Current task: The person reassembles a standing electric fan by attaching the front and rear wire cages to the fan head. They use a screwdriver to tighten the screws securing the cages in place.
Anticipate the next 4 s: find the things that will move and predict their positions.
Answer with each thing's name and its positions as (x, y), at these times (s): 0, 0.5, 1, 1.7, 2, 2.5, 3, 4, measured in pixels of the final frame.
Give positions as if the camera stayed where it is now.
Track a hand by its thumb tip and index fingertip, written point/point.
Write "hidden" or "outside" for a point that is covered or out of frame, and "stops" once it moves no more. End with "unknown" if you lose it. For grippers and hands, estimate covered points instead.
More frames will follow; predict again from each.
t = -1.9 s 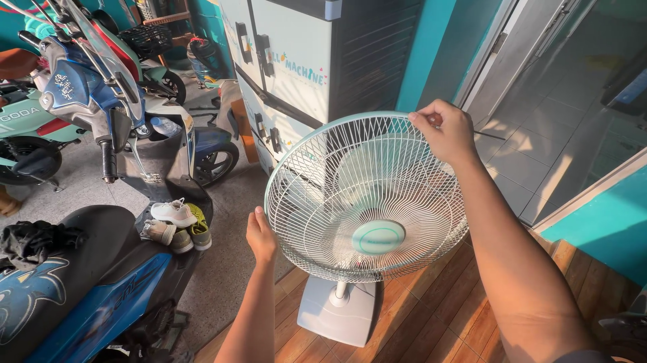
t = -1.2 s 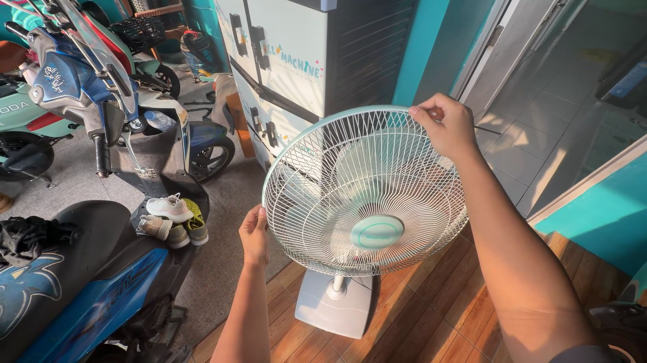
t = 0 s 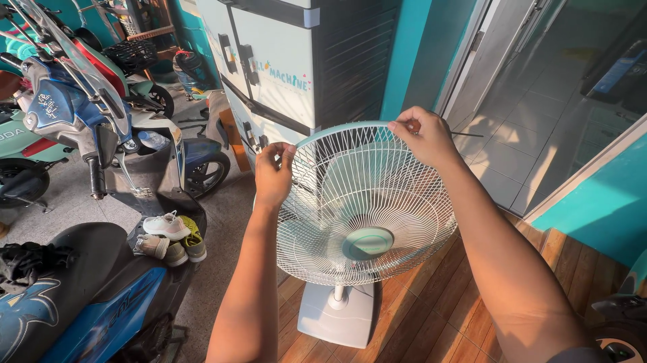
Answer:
white wire fan cage with teal rim: (362, 204) (357, 203) (355, 216) (355, 218) (355, 217) (352, 222) (361, 219) (364, 216)
orange-handled screwdriver: (443, 131) (438, 128) (401, 113) (376, 121) (372, 120) (365, 119) (343, 123) (341, 117)
left hand: (293, 146)/(288, 149) (295, 147)/(290, 152) (275, 167)/(276, 162) (287, 172)/(287, 172) (285, 169)/(284, 169) (352, 224)/(293, 174) (359, 225)/(296, 176) (272, 182)/(267, 174)
right hand: (391, 125)/(398, 126) (391, 123)/(398, 125) (331, 143)/(342, 136) (316, 158)/(327, 149) (316, 156)/(326, 147) (301, 165)/(313, 148) (286, 178)/(312, 156) (288, 172)/(305, 155)

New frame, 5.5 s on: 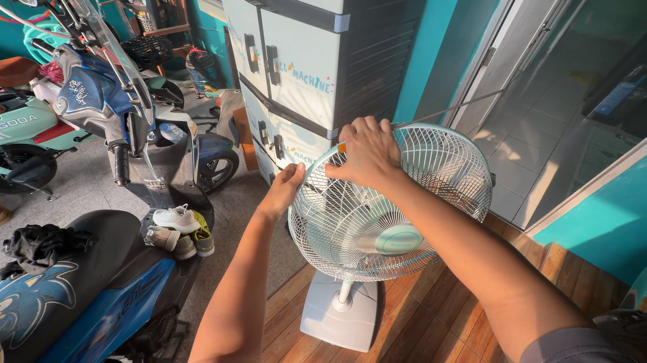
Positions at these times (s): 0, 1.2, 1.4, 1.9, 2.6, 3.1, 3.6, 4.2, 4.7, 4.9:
orange-handled screwdriver: (414, 121) (412, 123) (413, 123) (494, 170) (486, 164) (476, 152) (475, 155) (483, 157) stops
left hand: (305, 164)/(309, 173) (322, 168)/(315, 165) (321, 167)/(315, 167) (315, 161)/(312, 159) (390, 134)/(373, 130) (382, 123)/(366, 131) (331, 141)/(322, 151) (335, 147)/(327, 150) (339, 154)/(327, 153) (338, 143)/(329, 146)
right hand: (327, 173)/(352, 142) (322, 165)/(344, 145) (320, 168)/(343, 146) (427, 151)/(443, 142) (444, 148)/(446, 140) (429, 141)/(434, 139) (438, 141)/(442, 140) (446, 141)/(450, 142) (449, 140)/(452, 140) (450, 138)/(453, 138)

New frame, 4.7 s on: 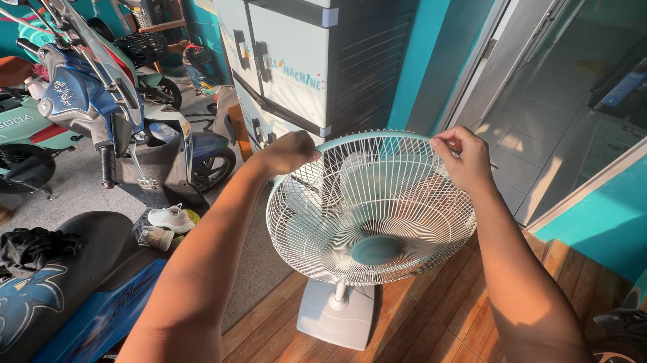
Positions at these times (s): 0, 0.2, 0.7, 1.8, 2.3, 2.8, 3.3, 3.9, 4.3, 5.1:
white wire fan cage with teal rim: (372, 208) (372, 207) (372, 207) (378, 212) (377, 208) (373, 206) (371, 203) (363, 208) (388, 212) (418, 218)
orange-handled screwdriver: (471, 155) (471, 155) (466, 152) hidden hidden (493, 221) (497, 224) (500, 223) (517, 188) (516, 146)
left hand: (321, 157)/(310, 157) (319, 147)/(311, 149) (306, 138)/(300, 149) (241, 203)/(266, 206) (247, 195)/(265, 208) (278, 201)/(271, 194) (377, 184)/(360, 161) (459, 209)/(459, 182) (480, 213)/(466, 188) (500, 220)/(471, 196)
right hand: (433, 141)/(437, 141) (434, 139)/(438, 139) (431, 137)/(435, 139) (496, 187)/(493, 192) (510, 184)/(491, 192) (488, 195)/(480, 200) (473, 202)/(469, 205) (471, 205)/(466, 205) (505, 172)/(502, 161) (517, 118)/(507, 112)

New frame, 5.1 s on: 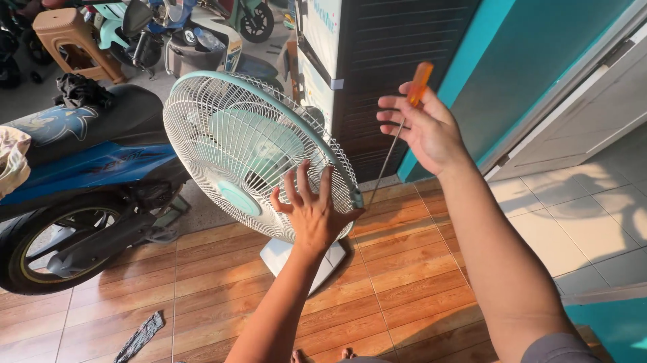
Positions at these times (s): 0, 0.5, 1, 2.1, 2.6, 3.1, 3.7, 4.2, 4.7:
orange-handled screwdriver: (398, 135) (417, 135) (408, 134) (388, 139) (381, 142) (375, 143) (355, 143) (356, 136) (345, 139)
left hand: (365, 211)/(329, 167) (363, 231)/(331, 207) (364, 232)/(331, 208) (363, 227)/(332, 204) (362, 225)/(332, 200) (360, 219)/(334, 195) (358, 217)/(332, 193) (352, 216)/(330, 189) (354, 217)/(330, 188)
right hand: (405, 102)/(401, 92) (444, 90)/(435, 88) (423, 100)/(415, 98) (397, 125)/(380, 106) (384, 132)/(367, 109) (376, 139)/(365, 127) (346, 145)/(353, 134) (343, 124)/(345, 106) (345, 121)/(331, 116)

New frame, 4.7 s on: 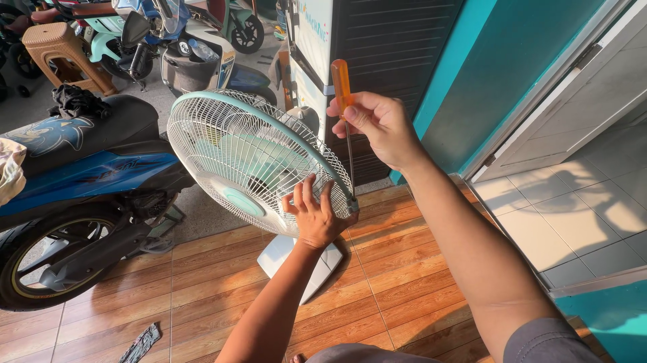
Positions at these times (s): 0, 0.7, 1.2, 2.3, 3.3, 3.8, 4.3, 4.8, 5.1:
orange-handled screwdriver: (347, 127) (343, 130) (344, 132) (353, 133) (344, 136) (343, 135) (347, 140) (336, 136) (350, 136)
right hand: (347, 110)/(334, 107) (333, 120)/(337, 112) (343, 121)/(341, 73) (340, 105)/(353, 62) (335, 116)/(335, 66) (333, 116)/(336, 73) (350, 110)/(338, 78) (317, 118)/(317, 72) (347, 101)/(341, 75)

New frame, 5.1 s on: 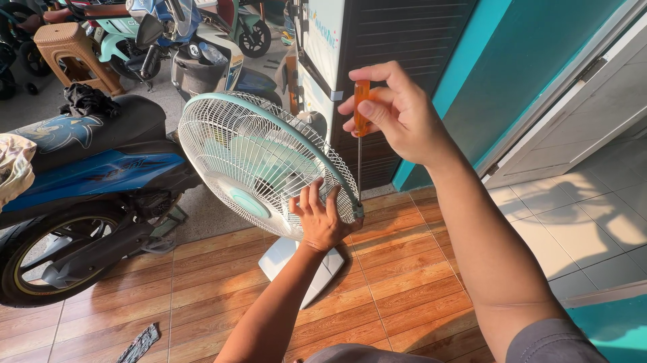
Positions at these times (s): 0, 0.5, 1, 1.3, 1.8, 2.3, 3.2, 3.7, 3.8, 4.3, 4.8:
left hand: (358, 213)/(338, 185) (360, 215)/(339, 187) (360, 215)/(338, 188) (360, 215)/(338, 188) (357, 214)/(338, 186) (359, 215)/(339, 187) (357, 216)/(353, 193) stops
right hand: (359, 106)/(353, 80) (341, 108)/(338, 74) (350, 113)/(343, 88) (343, 111)/(352, 85) (352, 120)/(340, 92) (346, 118)/(356, 84) (337, 103)/(352, 80) (373, 108)/(367, 78) (356, 113)/(359, 79) (371, 100)/(355, 71) (339, 111)/(342, 78)

